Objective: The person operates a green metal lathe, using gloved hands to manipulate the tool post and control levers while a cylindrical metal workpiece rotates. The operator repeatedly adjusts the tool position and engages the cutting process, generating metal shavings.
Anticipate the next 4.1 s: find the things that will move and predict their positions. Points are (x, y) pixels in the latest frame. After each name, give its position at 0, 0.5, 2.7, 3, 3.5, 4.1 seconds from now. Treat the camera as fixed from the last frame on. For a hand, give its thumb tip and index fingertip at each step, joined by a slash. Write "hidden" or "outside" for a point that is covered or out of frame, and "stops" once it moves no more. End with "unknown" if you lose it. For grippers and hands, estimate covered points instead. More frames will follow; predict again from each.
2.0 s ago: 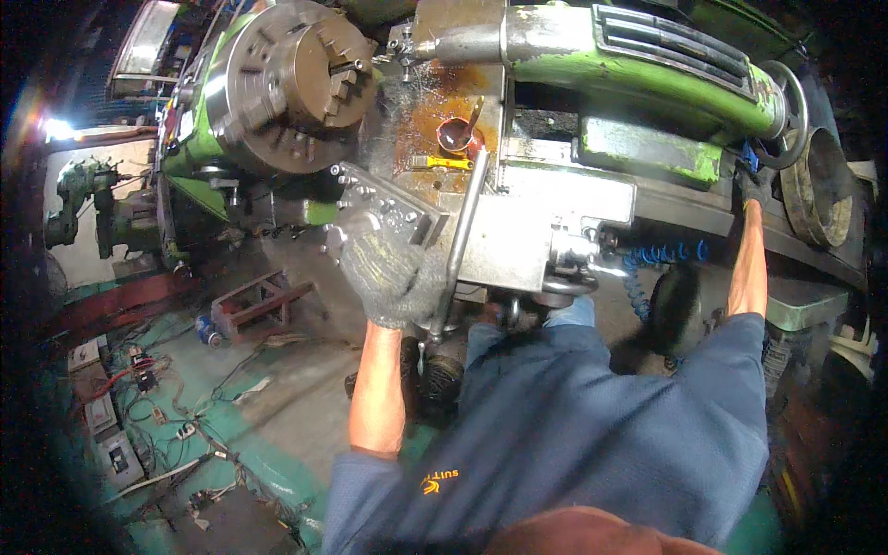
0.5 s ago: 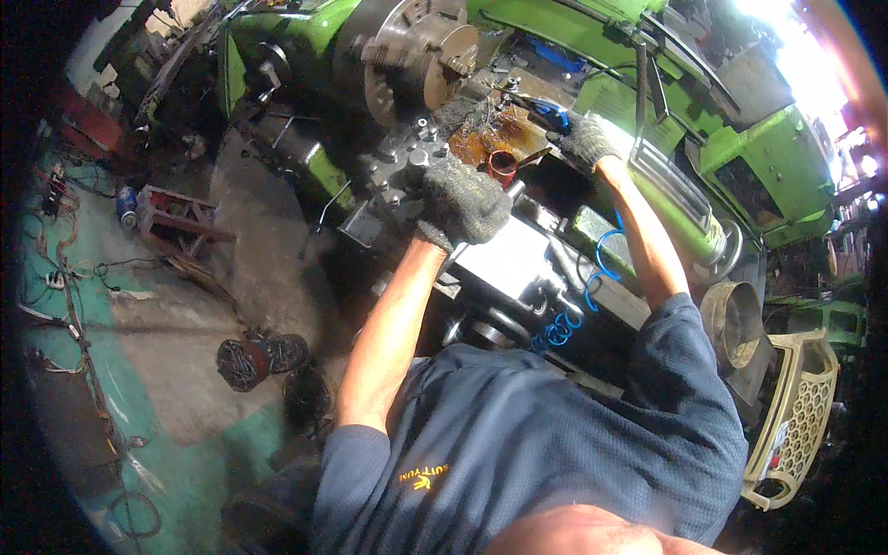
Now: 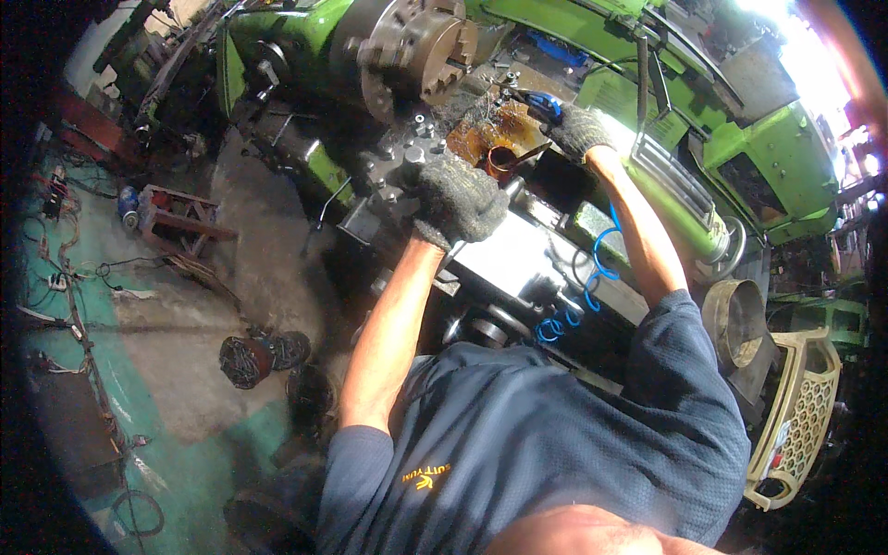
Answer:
blue air blow gun: (542, 104) (535, 94) (679, 310) (682, 341) (692, 297) (695, 289)
left hand: (502, 202)/(482, 201) (501, 201)/(479, 204) (484, 195)/(472, 196) (477, 194)/(474, 195) (487, 190)/(485, 185) (500, 203)/(478, 207)
right hand: (539, 125)/(545, 106) (531, 114)/(546, 114) (658, 292)/(663, 288) (666, 333)/(664, 338) (682, 289)/(686, 299) (542, 163)/(556, 159)

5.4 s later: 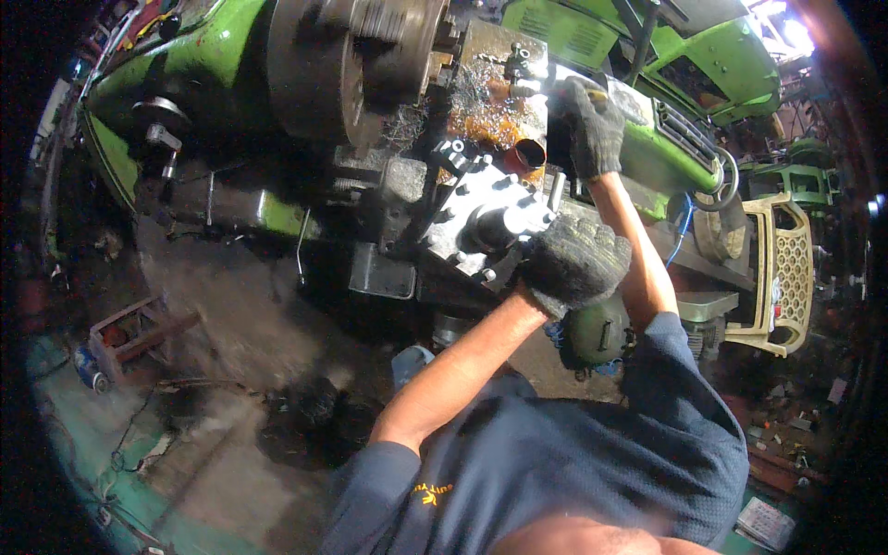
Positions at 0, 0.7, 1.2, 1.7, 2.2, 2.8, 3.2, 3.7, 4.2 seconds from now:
red-handled oil brush: (558, 92) (567, 94) (558, 152) (554, 152) (569, 140) stops
thin control lever with black knob: (300, 253) (300, 253) (301, 240) (295, 261) (286, 237) (290, 231) stops
green lathe tailstock: (659, 146) (659, 146) (659, 146) (659, 146) (659, 146) (635, 158) (627, 160) (636, 158) (626, 149)
left hand: (612, 257)/(605, 254) (609, 259)/(603, 254) (326, 263)/(316, 257) (313, 280)/(305, 280) (284, 256)/(288, 254) (437, 250)/(419, 215) (497, 232)/(485, 197) (510, 254)/(497, 220) (513, 258)/(515, 214)
right hand: (568, 85)/(563, 83) (573, 90)/(577, 85) (567, 142)/(565, 140) (571, 150)/(575, 141) (649, 204)/(650, 202) (668, 202)/(665, 207) (657, 200)/(657, 206) (659, 203)/(661, 209) (659, 206)/(663, 212)

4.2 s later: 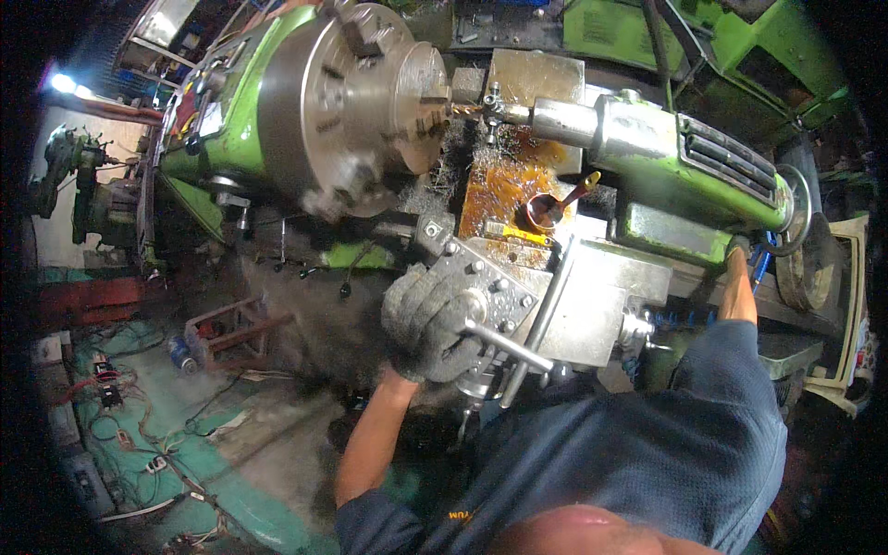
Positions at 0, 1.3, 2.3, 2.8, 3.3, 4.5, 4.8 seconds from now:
left hand: (479, 334)/(472, 298) (397, 449)/(400, 447) (229, 125)/(230, 114) (238, 105)/(241, 102) stops
right hand: (735, 232)/(740, 238) (566, 289)/(581, 283) (617, 284)/(622, 282) (608, 280)/(620, 289) (613, 277)/(623, 283) (614, 277)/(625, 280) (613, 282)/(620, 289)

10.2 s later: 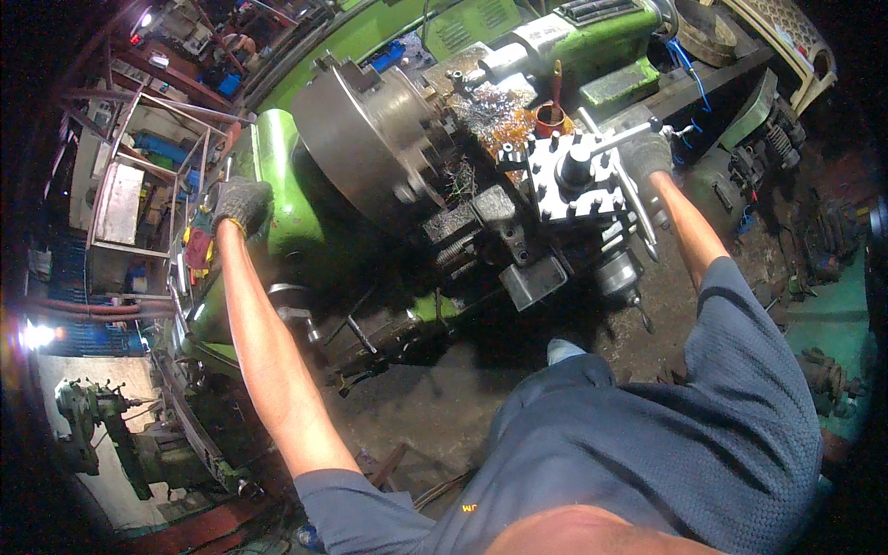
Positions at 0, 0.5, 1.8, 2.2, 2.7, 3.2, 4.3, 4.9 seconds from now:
left hand: (258, 199)/(256, 199) (257, 200)/(255, 199) (257, 200)/(258, 198) (258, 202)/(258, 199) (254, 203)/(255, 198) (262, 199)/(260, 197) (267, 182)/(258, 184) (277, 167)/(269, 167)
right hand: (619, 137)/(634, 143) (619, 135)/(633, 141) (620, 136)/(635, 143) (621, 138)/(637, 145) (619, 136)/(636, 142) (621, 136)/(639, 147) (518, 228)/(520, 208) (507, 401)/(491, 382)

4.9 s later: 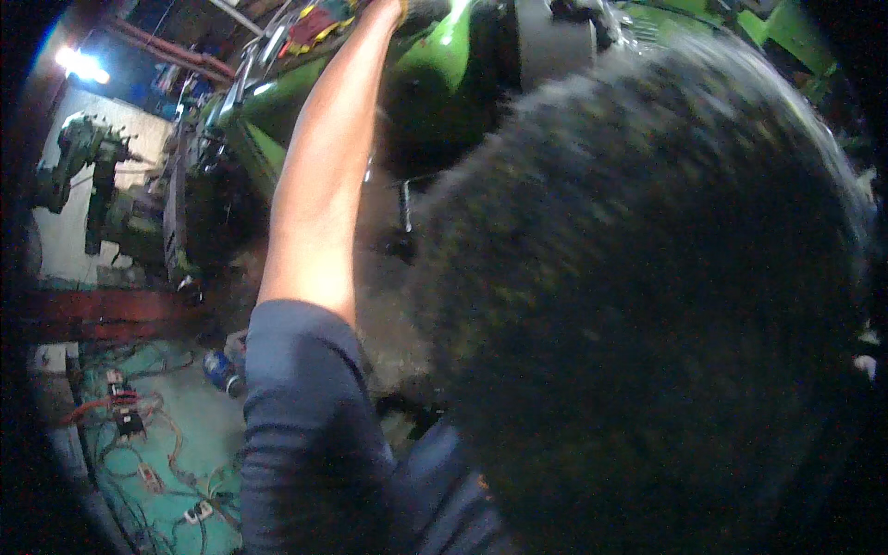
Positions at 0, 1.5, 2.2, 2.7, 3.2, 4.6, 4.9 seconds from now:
left hand: (443, 7)/(432, 4) (445, 123)/(430, 89) (474, 234)/(476, 241) (481, 236)/(478, 242) stops
right hand: (598, 357)/(592, 328) (738, 222)/(740, 227) (730, 225)/(736, 225) (728, 234)/(733, 229) (734, 226)/(739, 227) stops

